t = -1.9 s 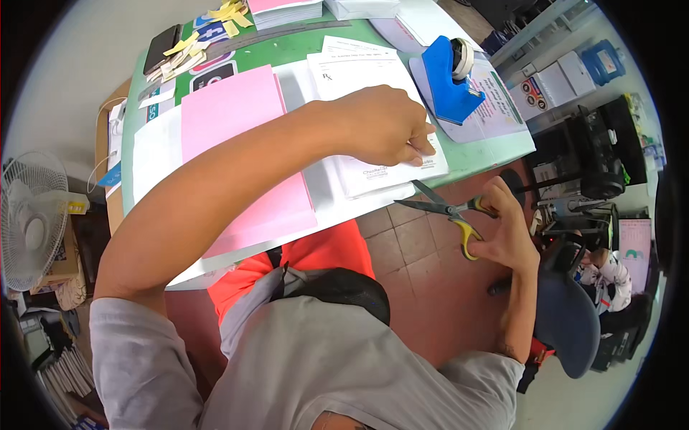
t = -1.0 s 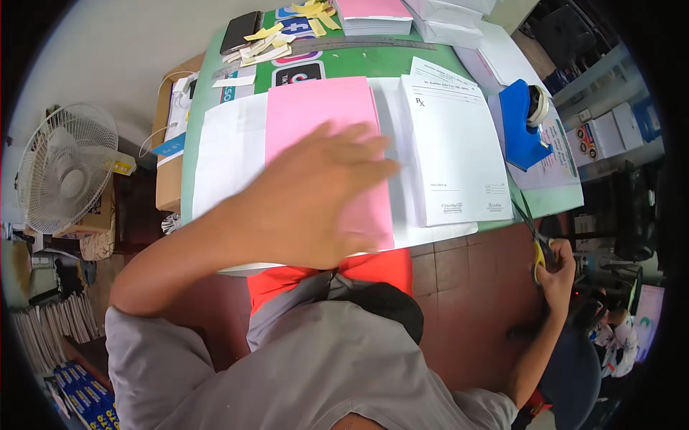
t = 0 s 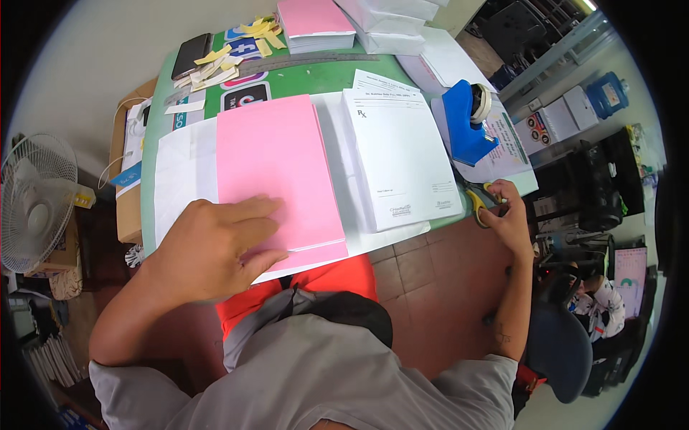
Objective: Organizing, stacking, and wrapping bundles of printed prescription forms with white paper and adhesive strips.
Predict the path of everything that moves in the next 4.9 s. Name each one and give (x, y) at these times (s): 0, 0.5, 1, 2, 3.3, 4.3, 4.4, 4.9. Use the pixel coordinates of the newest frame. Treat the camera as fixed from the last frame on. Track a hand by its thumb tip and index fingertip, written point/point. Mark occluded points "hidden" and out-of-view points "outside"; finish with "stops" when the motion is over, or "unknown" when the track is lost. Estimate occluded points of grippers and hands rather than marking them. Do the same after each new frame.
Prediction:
printed prescription sheet: (402, 157) (402, 157) (402, 157) (408, 155) (392, 30) (365, 43) stops
left hand: (269, 260)/(268, 231) (277, 263)/(272, 232) (275, 259)/(274, 234) (392, 236)/(407, 195) (366, 10)/(352, 9) (339, 25)/(327, 24) stops
right hand: (485, 212)/(490, 190) (486, 212)/(491, 189) (485, 213)/(492, 191) (471, 219)/(484, 190) (432, 80)/(440, 79) (384, 88)/(390, 97) stops

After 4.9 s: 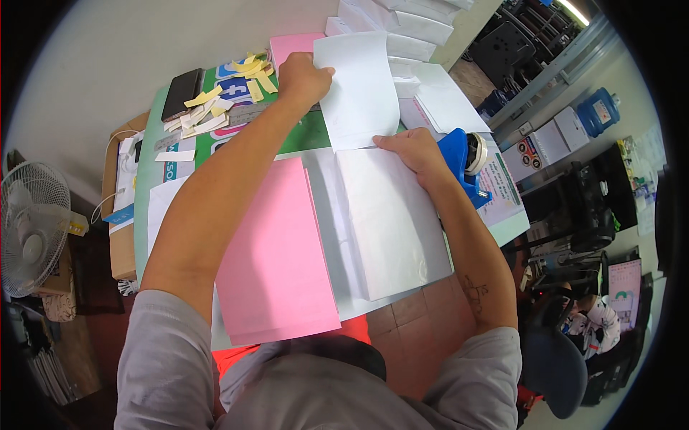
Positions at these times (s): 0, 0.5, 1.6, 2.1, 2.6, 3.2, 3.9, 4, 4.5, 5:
printed prescription sheet: (357, 90) (357, 91) (359, 91) (329, 45) (266, 194) (56, 216) outside outside (150, 429) (108, 208)
left hand: (332, 72)/(321, 68) (333, 71)/(323, 67) (334, 70)/(322, 67) (300, 30)/(290, 36) (209, 174)/(204, 133) (66, 264)/(66, 241) (158, 406)/(167, 412) (166, 406)/(176, 411) (118, 393)/(131, 395) (79, 258)/(68, 243)
right hand: (374, 140)/(382, 149) (374, 139)/(383, 150) (380, 146)/(383, 150) (384, 143)/(383, 145) (395, 91)/(337, 125) (251, 192)/(264, 150) (277, 354)/(222, 314) (265, 335)/(216, 309) (269, 328)/(235, 315) (292, 320)/(249, 274)

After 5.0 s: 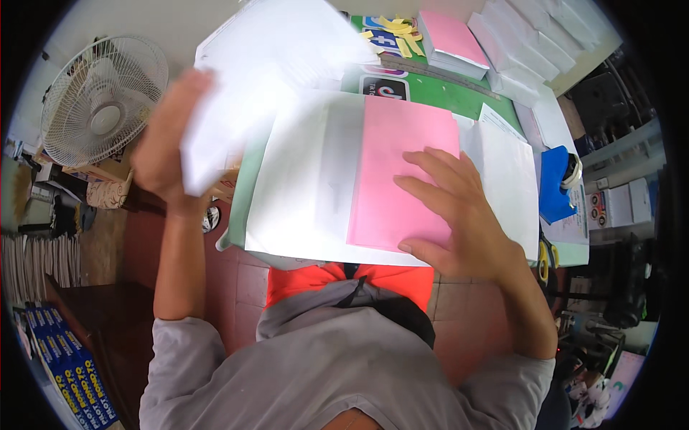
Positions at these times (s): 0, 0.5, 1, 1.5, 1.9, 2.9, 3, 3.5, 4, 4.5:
printed prescription sheet: (269, 70) (300, 133) stops
left hand: (203, 105)/(201, 83) (243, 166)/(281, 150) (367, 274)/(364, 149) (368, 271)/(372, 161) (366, 258)/(383, 188) (350, 256)/(348, 153) (348, 260)/(351, 157) (358, 261)/(368, 167) (353, 251)/(371, 176) (359, 252)/(375, 174)
right hand: (413, 247)/(400, 184) (443, 244)/(453, 186) (453, 191)/(453, 180) (413, 273)/(462, 182) (435, 268)/(452, 209) (434, 274)/(456, 238) (433, 276)/(455, 241) (444, 265)/(463, 226) (444, 248)/(458, 213) (364, 116)/(395, 111)

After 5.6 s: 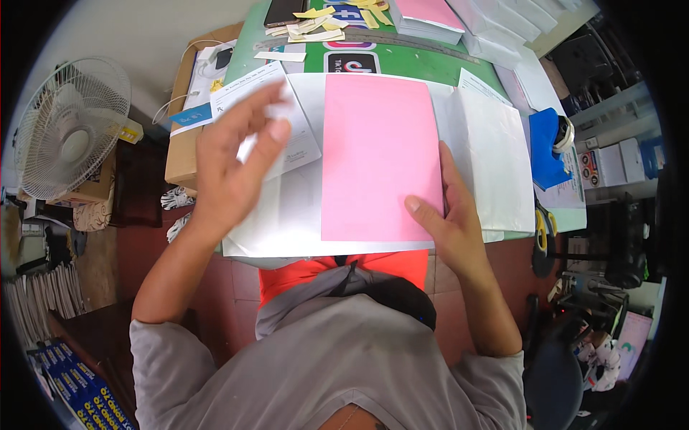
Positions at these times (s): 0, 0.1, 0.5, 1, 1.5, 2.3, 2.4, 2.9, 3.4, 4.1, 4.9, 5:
left hand: (290, 138)/(284, 96) (291, 112)/(275, 75) (329, 146)/(324, 100) (361, 265)/(329, 124) (358, 251)/(362, 145) (360, 249)/(360, 143) (361, 247)/(359, 142) (361, 247)/(359, 142) (362, 244)/(361, 146) (367, 245)/(365, 148) stops
right hand: (408, 196)/(437, 147) (411, 187)/(437, 140) (449, 165)/(438, 139) (389, 256)/(445, 149) (391, 251)/(418, 156) (393, 248)/(431, 156) (391, 245)/(438, 154) (393, 246)/(439, 154) (410, 244)/(422, 177) (279, 94)/(300, 55) (263, 108)/(292, 57) (261, 108)/(286, 61)

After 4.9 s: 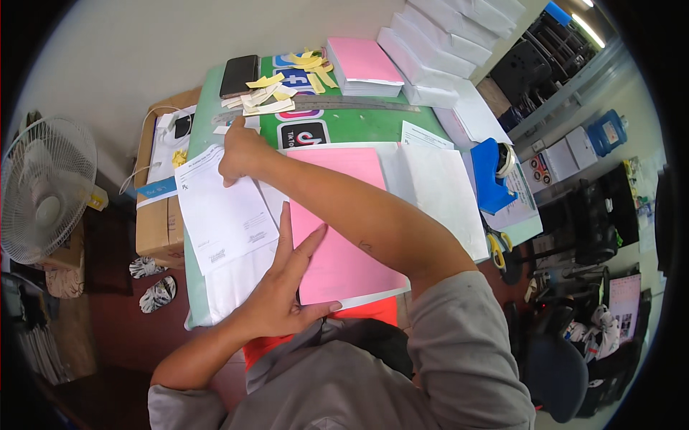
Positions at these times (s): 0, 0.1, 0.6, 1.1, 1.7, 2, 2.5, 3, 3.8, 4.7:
printed prescription sheet: (223, 207) (220, 208) (191, 166) (340, 61) (364, 78) stops
printed prescription sheet: (423, 135) (423, 135) (423, 135) (423, 135) (423, 135) (423, 135) (423, 135) (423, 132) (511, 105) (460, 214)
left hand: (335, 305)/(324, 225) (336, 304)/(323, 224) (334, 303)/(327, 227) (336, 304)/(326, 228) (337, 310)/(327, 231) (338, 310)/(328, 233) (335, 313)/(322, 234) (330, 318)/(327, 228) (320, 313)/(318, 233) (429, 259)/(434, 212)
right hand: (224, 185)/(245, 131) (222, 185)/(240, 135) (211, 141)/(214, 129) (354, 41)/(356, 35) (377, 55)/(373, 42) (380, 59)/(378, 43) (426, 122)/(424, 108) (431, 140)/(432, 133) (540, 74)/(536, 73) (444, 161)/(437, 154)

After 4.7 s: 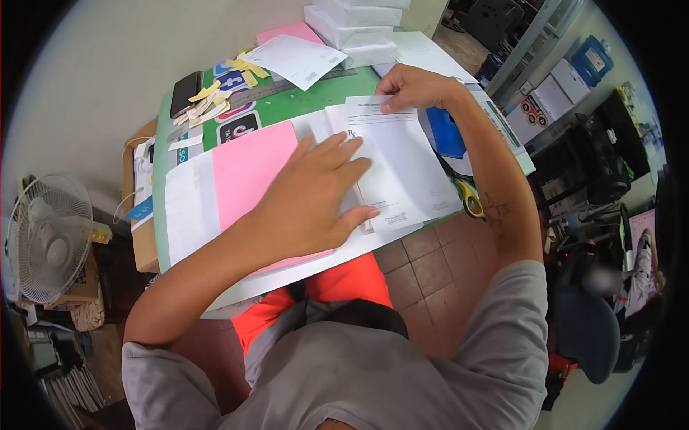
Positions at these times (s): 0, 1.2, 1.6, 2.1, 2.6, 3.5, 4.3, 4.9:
printed prescription sheet: (401, 161) (379, 154) (378, 153) (378, 152) (384, 154) (388, 130) (354, 94) (350, 87)
left hand: (364, 217)/(360, 165) (382, 231)/(379, 181) (384, 228)/(378, 179) (388, 223)/(377, 182) (385, 226)/(378, 183) (336, 158)/(346, 98) (337, 154)/(326, 94) (343, 159)/(330, 89)
right hand: (385, 113)/(378, 109) (421, 224)/(415, 205) (419, 221)/(412, 206) (422, 219)/(412, 206) (386, 310)/(386, 292) (430, 230)/(436, 217) (382, 255)/(410, 217) (389, 250)/(402, 223)

